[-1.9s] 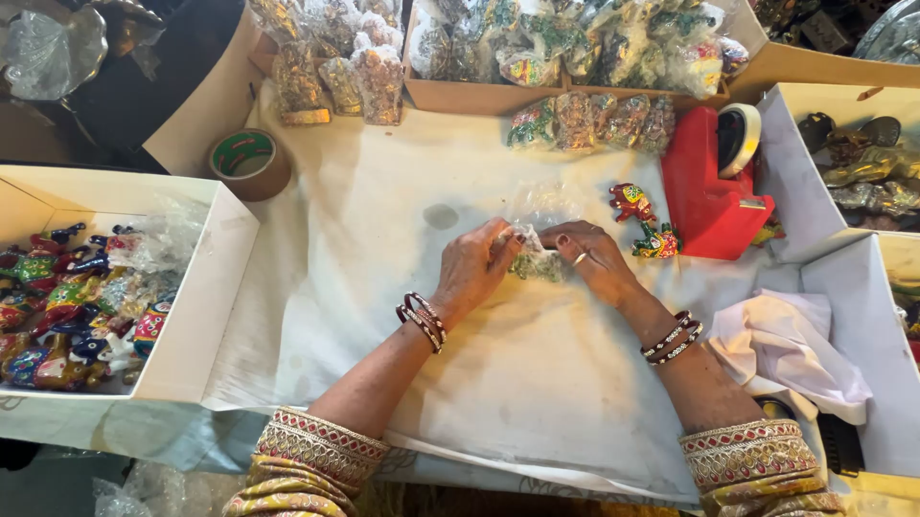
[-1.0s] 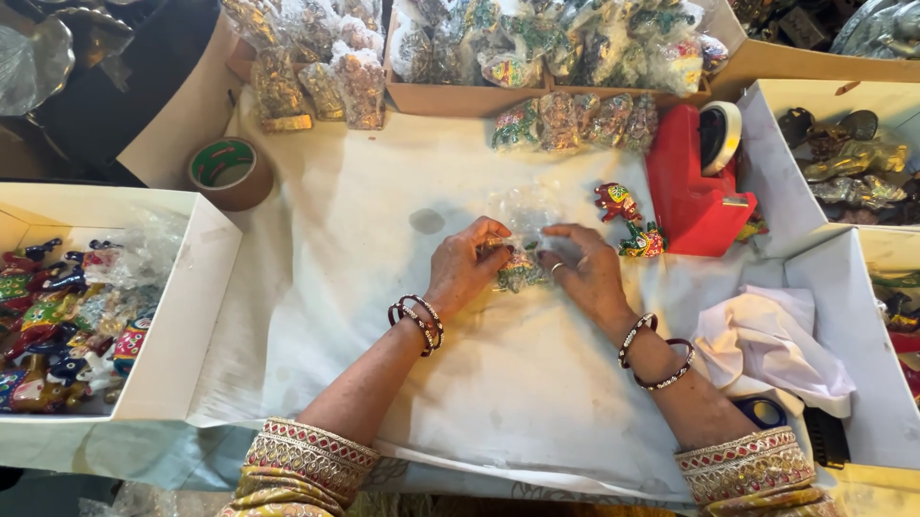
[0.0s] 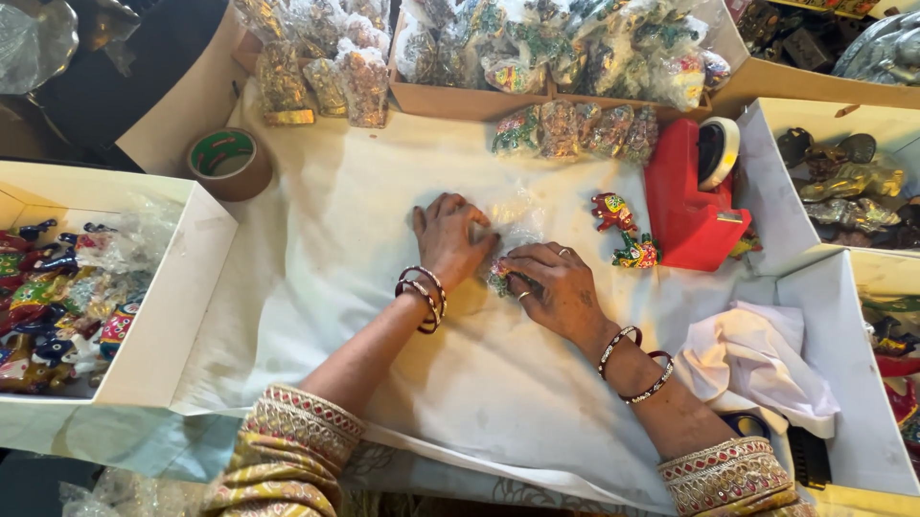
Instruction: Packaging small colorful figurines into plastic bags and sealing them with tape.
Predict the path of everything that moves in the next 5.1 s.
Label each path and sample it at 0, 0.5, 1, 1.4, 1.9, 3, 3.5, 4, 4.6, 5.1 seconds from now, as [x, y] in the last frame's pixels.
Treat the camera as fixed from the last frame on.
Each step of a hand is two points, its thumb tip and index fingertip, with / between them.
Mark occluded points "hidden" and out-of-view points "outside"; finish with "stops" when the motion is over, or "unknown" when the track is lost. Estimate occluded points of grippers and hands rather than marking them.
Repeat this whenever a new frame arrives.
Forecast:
small green painted figurine in clear plastic wrap: [502, 270] [522, 263] [522, 280] [534, 245] [528, 242] [535, 246] [527, 263] [520, 264] [520, 255] [511, 255]
left hand: [495, 242]/[482, 224] [514, 263]/[516, 238] [520, 297]/[526, 277] [513, 257]/[512, 244] [497, 231]/[499, 237] [521, 257]/[522, 223] [520, 262]/[521, 251] [519, 267]/[518, 252] [508, 256]/[498, 242] [505, 254]/[506, 247]
right hand: [513, 283]/[504, 266] [512, 278]/[540, 221] [575, 249]/[577, 200] [587, 221]/[578, 199] [595, 219]/[570, 206] [547, 254]/[541, 242] [541, 271]/[535, 244] [554, 275]/[531, 245] [577, 227]/[570, 213] [528, 269]/[526, 254]

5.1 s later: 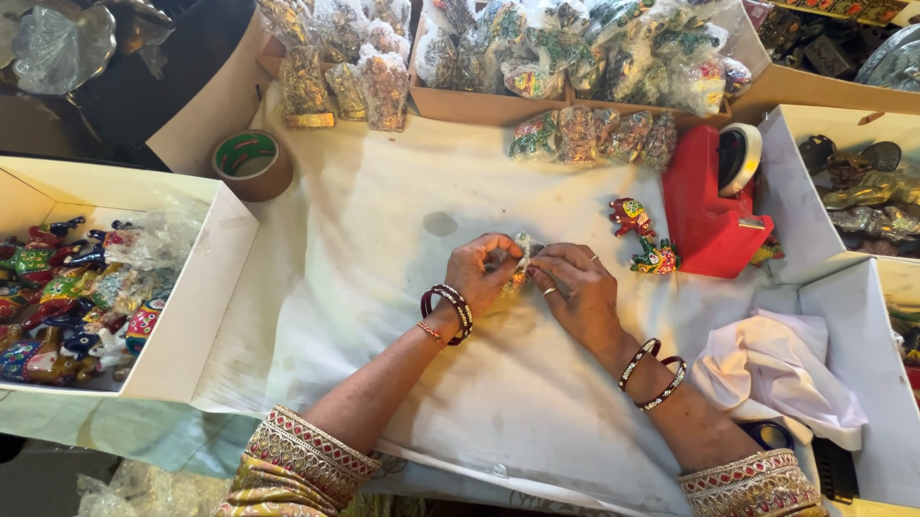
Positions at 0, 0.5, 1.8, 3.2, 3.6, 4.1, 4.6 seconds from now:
left hand: [514, 261]/[515, 254] [513, 259]/[512, 253] [523, 267]/[519, 255] [536, 262]/[517, 222] [532, 264]/[531, 244] [529, 260]/[525, 247] [536, 265]/[528, 246]
right hand: [537, 277]/[535, 262] [555, 270]/[543, 251] [541, 269]/[546, 228] [558, 254]/[558, 246] [550, 260]/[549, 250] [550, 274]/[538, 255] [551, 256]/[543, 255]

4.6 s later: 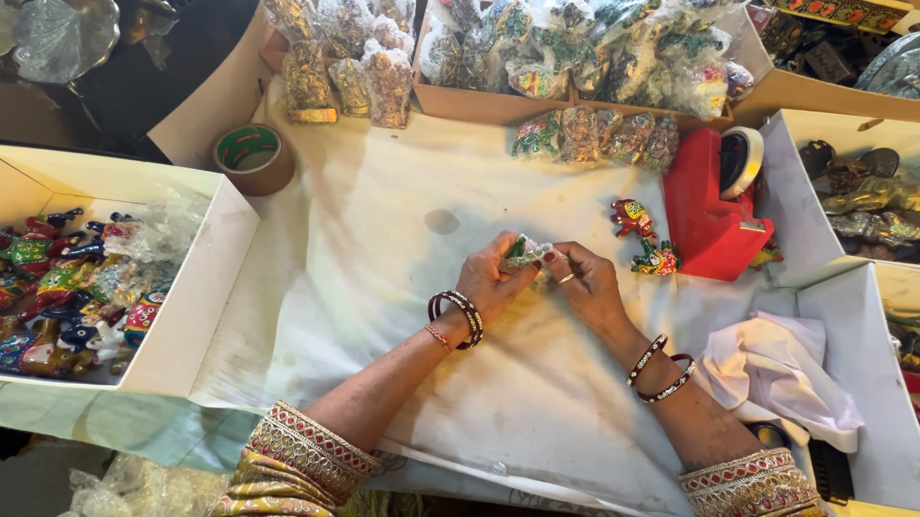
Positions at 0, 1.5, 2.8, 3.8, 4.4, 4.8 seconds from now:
right hand: [551, 257]/[542, 256] [551, 256]/[554, 234] [549, 275]/[538, 258] [547, 262]/[542, 248] [733, 191]/[731, 185] [763, 207]/[764, 219]

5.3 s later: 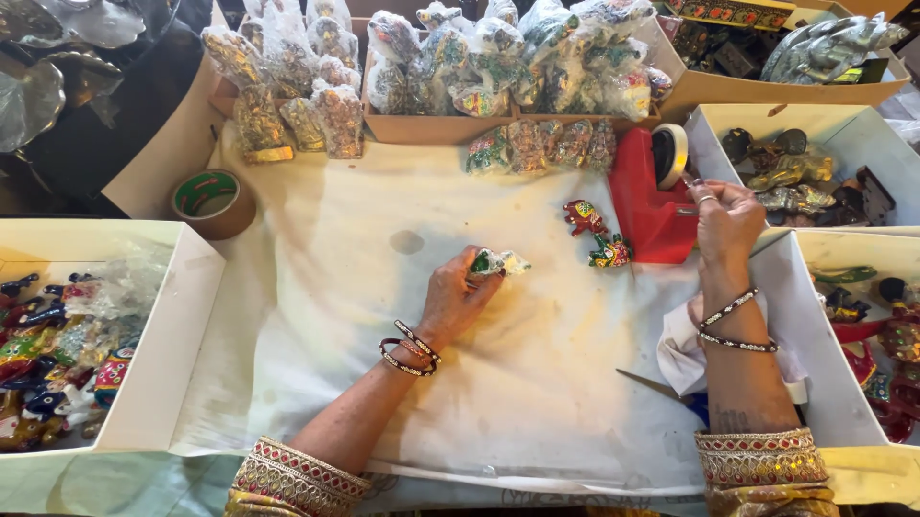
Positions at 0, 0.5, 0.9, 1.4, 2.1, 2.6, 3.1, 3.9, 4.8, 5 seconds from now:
small green painted figurine in clear plastic wrap: [497, 263] [495, 257] [488, 257] [509, 263] [510, 269] [511, 270] [510, 269] [506, 265] [518, 252] [533, 265]
strip of clear tape: [689, 181] [695, 215] [687, 229] [528, 267] [524, 268] [525, 268] [525, 269] hidden hidden hidden
left hand: [501, 273]/[491, 262] [498, 266]/[479, 265] [494, 263]/[478, 262] [515, 273]/[500, 262] [519, 278]/[504, 266] [517, 278]/[504, 266] [516, 276]/[501, 268] [510, 274]/[498, 264] [507, 274]/[495, 227] [513, 279]/[515, 232]
right hand: [697, 187]/[696, 192] [700, 220]/[694, 231] [689, 234]/[687, 243] [531, 273]/[528, 280] [528, 273]/[523, 282] [529, 270]/[526, 284] [531, 270]/[528, 285] [522, 273]/[529, 294] [519, 282]/[531, 246] [523, 278]/[529, 253]

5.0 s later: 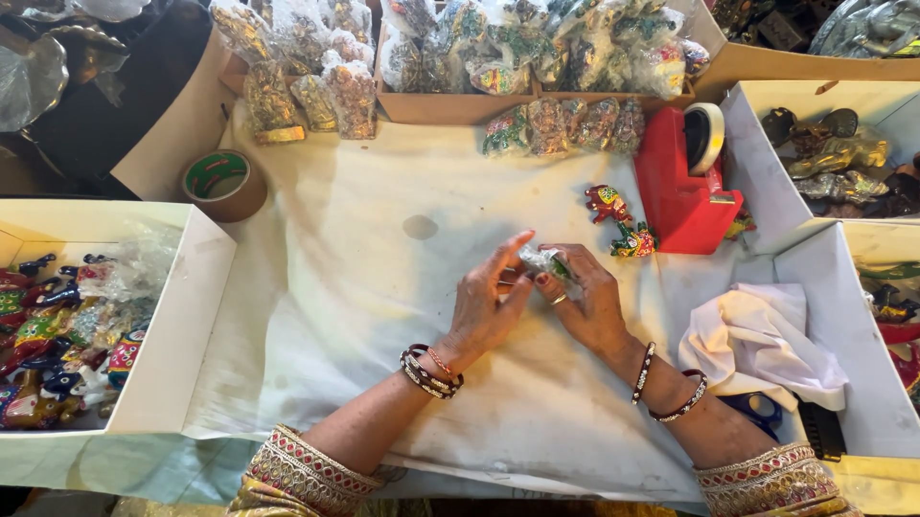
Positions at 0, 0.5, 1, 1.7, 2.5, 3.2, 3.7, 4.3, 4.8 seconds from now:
small green painted figurine in clear plastic wrap: [548, 264] [541, 274] [533, 269] [527, 270] [530, 270] [517, 264] [511, 268] [528, 249] [515, 244]
left hand: [526, 279]/[529, 230] [530, 279]/[539, 257] [536, 277]/[530, 260] [527, 276]/[527, 259] [525, 278]/[528, 263] [515, 265]/[517, 254] [485, 247]/[492, 251] [502, 253]/[492, 245] [489, 246]/[495, 241]
right hand: [537, 278]/[544, 251] [533, 286]/[536, 259] [556, 267]/[554, 260] [552, 271]/[545, 259] [545, 276]/[543, 258] [674, 205]/[668, 199] [530, 295]/[525, 257] [555, 253]/[541, 260] [571, 250]/[558, 228]

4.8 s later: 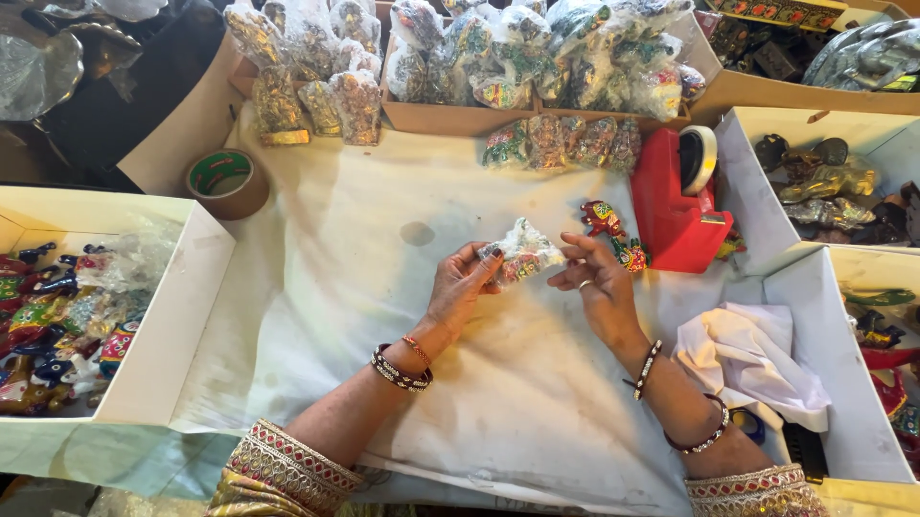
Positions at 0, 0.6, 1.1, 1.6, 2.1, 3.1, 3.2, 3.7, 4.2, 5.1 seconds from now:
small green painted figurine in clear plastic wrap: [522, 254] [537, 261] [513, 245] [496, 210] [470, 137] [472, 136] [473, 136] [475, 142] [472, 131] [472, 131]
left hand: [496, 255]/[502, 251] [496, 253]/[515, 253] [492, 251]/[496, 247] [477, 210]/[480, 215] [456, 139]/[448, 147] [455, 139]/[445, 139] [456, 139]/[447, 139] [462, 148]/[440, 132] [488, 200]/[453, 149] outside/[466, 511]
right hand: [577, 262]/[564, 240] [558, 269]/[558, 263] [536, 297]/[535, 291] [534, 303]/[536, 300] [528, 302]/[532, 299] [527, 302]/[532, 300] [526, 303]/[532, 301] [526, 301]/[533, 299] [528, 296]/[532, 292] [539, 281]/[539, 274]

